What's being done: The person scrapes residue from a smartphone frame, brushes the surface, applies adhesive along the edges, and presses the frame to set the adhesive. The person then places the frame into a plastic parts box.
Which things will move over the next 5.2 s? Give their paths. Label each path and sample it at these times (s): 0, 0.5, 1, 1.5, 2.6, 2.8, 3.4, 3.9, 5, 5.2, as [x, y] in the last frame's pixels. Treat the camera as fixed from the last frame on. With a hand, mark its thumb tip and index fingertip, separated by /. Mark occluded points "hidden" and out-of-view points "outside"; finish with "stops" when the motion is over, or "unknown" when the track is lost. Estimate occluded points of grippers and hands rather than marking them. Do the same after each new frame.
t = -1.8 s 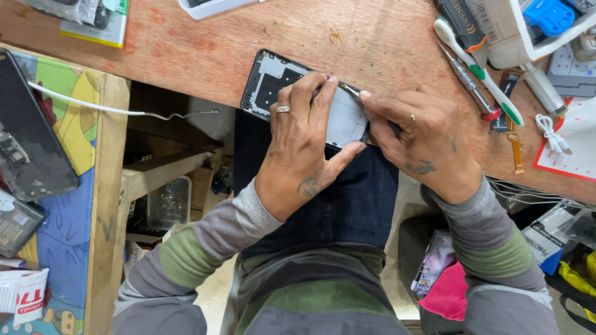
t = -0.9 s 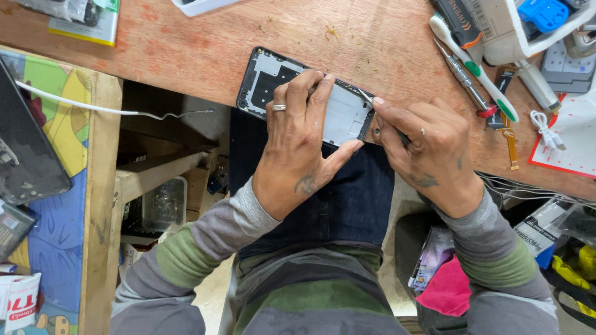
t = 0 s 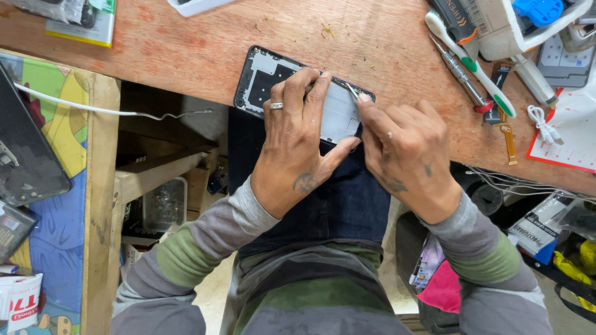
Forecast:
smartphone frame: [304, 98] [305, 98] [305, 98] [308, 100] [314, 98] [315, 102] [362, 146] [352, 82] [342, 81] [343, 85]
metal tweezers: [368, 111] [372, 112] [372, 104] [400, 74] [415, 66] [414, 65] [511, 114] [533, 29] [431, 86] [431, 86]
white and green toothbrush: [471, 65] [471, 65] [471, 65] [471, 65] [471, 65] [471, 65] [471, 65] [471, 65] [474, 79] [510, 82]
left hand: [351, 143]/[327, 73] [353, 143]/[327, 72] [353, 143]/[328, 73] [354, 144]/[331, 78] [322, 152]/[306, 54] [320, 144]/[306, 56] [349, 206]/[348, 56] [352, 134]/[327, 22] [316, 133]/[302, 36] [317, 139]/[286, 33]
right hand: [365, 123]/[359, 102] [368, 125]/[364, 104] [366, 115]/[361, 91] [389, 74]/[398, 70] [384, 69]/[391, 64] [381, 69]/[390, 63] [455, 114]/[466, 91] [467, 32]/outside [476, 100]/[485, 91] [509, 93]/[515, 92]

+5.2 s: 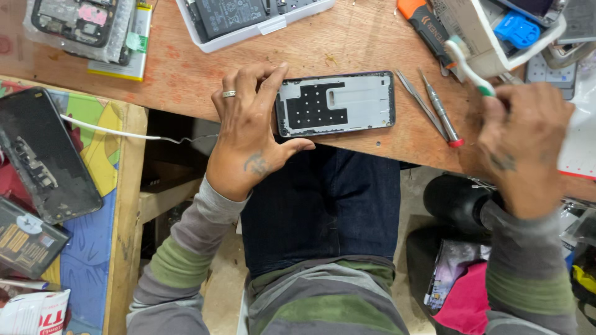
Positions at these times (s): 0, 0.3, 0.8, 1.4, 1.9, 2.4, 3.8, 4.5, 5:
smartphone frame: [335, 104] [338, 111] [342, 114] [341, 113] [334, 115] [334, 115] [334, 121] [337, 118] [343, 116]
white and green toothbrush: [486, 90] [409, 130] [406, 137] [373, 145] [409, 130] [432, 103] [400, 118] [352, 124] [392, 113]
left hand: [317, 153]/[282, 65] [310, 152]/[281, 82] [305, 151]/[282, 84] [305, 150]/[287, 81] [302, 148]/[285, 81] [308, 149]/[288, 86] [315, 156]/[284, 98] [310, 159]/[273, 80] [315, 158]/[282, 94]
right hand: [487, 100]/[492, 99] [431, 138]/[432, 125] [418, 140]/[417, 135] [404, 150]/[398, 145] [422, 133]/[425, 126] [437, 107]/[443, 106] [402, 133]/[397, 110] [363, 148]/[349, 121] [392, 128]/[384, 107]

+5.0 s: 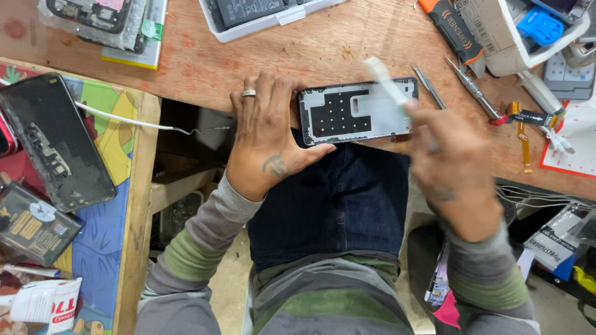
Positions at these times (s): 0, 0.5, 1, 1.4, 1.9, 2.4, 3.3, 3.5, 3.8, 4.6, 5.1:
smartphone frame: [359, 112] [357, 109] [361, 111] [338, 96] stops
white and green toothbrush: [411, 110] [408, 56] [406, 36] stops
white glue tube: [47, 302] [47, 302] [47, 302] [47, 302] [4, 264] [185, 240] [401, 109] [385, 102] [374, 81] [372, 34] [365, 48]
small white cap: [5, 301] [5, 301] [5, 301] [5, 301] outside [244, 223] [305, 130] [318, 111] [337, 82] [291, 62] [261, 61]
left hand: [330, 152]/[301, 86] [330, 147]/[315, 83] [333, 153]/[308, 79] [158, 212]/[127, 204] [28, 250]/outside [210, 247]/[157, 246] [388, 93]/[363, 108] [375, 79]/[341, 104] [348, 76]/[344, 66] [281, 58]/[279, 50] [260, 56]/[251, 54]
right hand: [412, 125]/[406, 103] [420, 74]/[423, 65] [431, 105]/[435, 102] [330, 124]/[327, 114] [273, 154]/[272, 151] [339, 229]/[339, 161] [386, 127]/[406, 93] [377, 119]/[397, 83] [366, 100]/[377, 67] [364, 53]/[370, 10] [355, 69]/[366, 19]

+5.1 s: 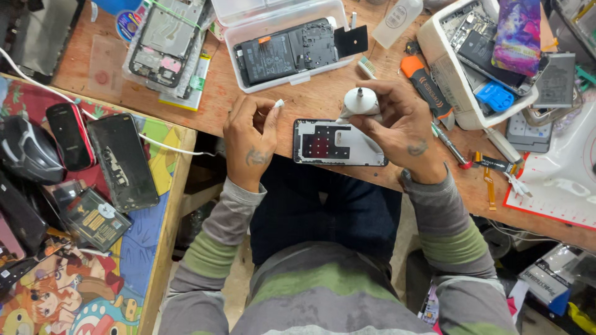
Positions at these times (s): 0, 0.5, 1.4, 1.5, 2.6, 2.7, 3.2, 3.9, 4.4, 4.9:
smartphone frame: [340, 143] [347, 139] [346, 140] [346, 140] [340, 140] [342, 141] [351, 139] stops
white glue tube: [360, 104] [430, 135] [425, 130] [424, 130] [393, 153] [386, 151] [384, 134] [388, 130] [381, 132] [376, 131]
small white cap: [278, 104] [268, 95] stops
left hand: [279, 106]/[273, 104] [345, 177]/[340, 111] [348, 169]/[342, 120] [349, 169]/[341, 119] [308, 166]/[299, 111] [306, 163]/[302, 109] [315, 149]/[321, 96] [317, 149]/[310, 92] [325, 152]/[322, 92] [328, 150]/[317, 86]
right hand: [352, 121]/[361, 86] [422, 141]/[441, 120] [420, 138]/[437, 113] [414, 136]/[435, 114] [392, 162]/[404, 137] [385, 161]/[397, 135] [383, 142]/[391, 118] [388, 139]/[400, 114] [383, 141]/[394, 116] [379, 140]/[389, 115]

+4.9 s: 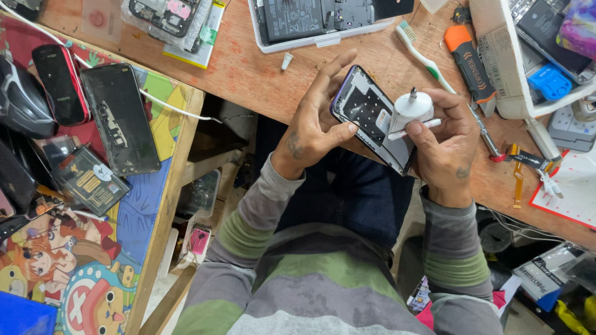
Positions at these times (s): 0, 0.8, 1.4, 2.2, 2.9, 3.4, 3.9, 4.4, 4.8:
smartphone frame: [376, 119] [373, 124] [373, 126] [372, 128] stops
white glue tube: [412, 113] [387, 124] [378, 128] [378, 126] [376, 126] [374, 126] [373, 127] stops
left hand: [355, 130]/[350, 53] [345, 144]/[355, 66] [352, 153]/[360, 72] [353, 156]/[359, 75] [351, 153]/[358, 74] [348, 153]/[357, 73] [347, 154]/[355, 74] [345, 154]/[357, 73] [348, 155]/[367, 97]
right hand: [411, 123]/[426, 96] [385, 136]/[396, 103] [377, 142]/[377, 108] [377, 138]/[375, 105] [377, 139]/[374, 108] [373, 138]/[371, 108] [373, 139]/[370, 109] [373, 142]/[370, 113] [375, 142]/[372, 113]

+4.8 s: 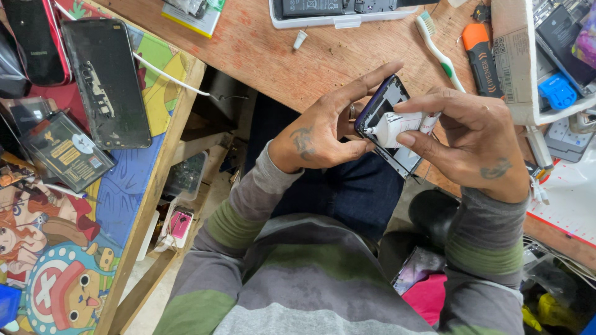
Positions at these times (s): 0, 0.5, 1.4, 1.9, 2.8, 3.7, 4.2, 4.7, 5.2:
white glue tube: [402, 127] [403, 127] [404, 129] [404, 133] [406, 135] [412, 138] [414, 139] [416, 142] [420, 144]
left hand: [368, 149]/[396, 90] [367, 150]/[398, 88] [368, 148]/[394, 71] [368, 150]/[393, 76] [369, 154]/[388, 69] [371, 150]/[385, 68] stops
right hand: [399, 139]/[402, 108] [399, 140]/[402, 108] [399, 140]/[403, 110] [401, 143]/[403, 112] [404, 144]/[406, 115] [408, 147]/[408, 120] [410, 149]/[411, 122] [412, 149]/[414, 123] [415, 154]/[415, 130]

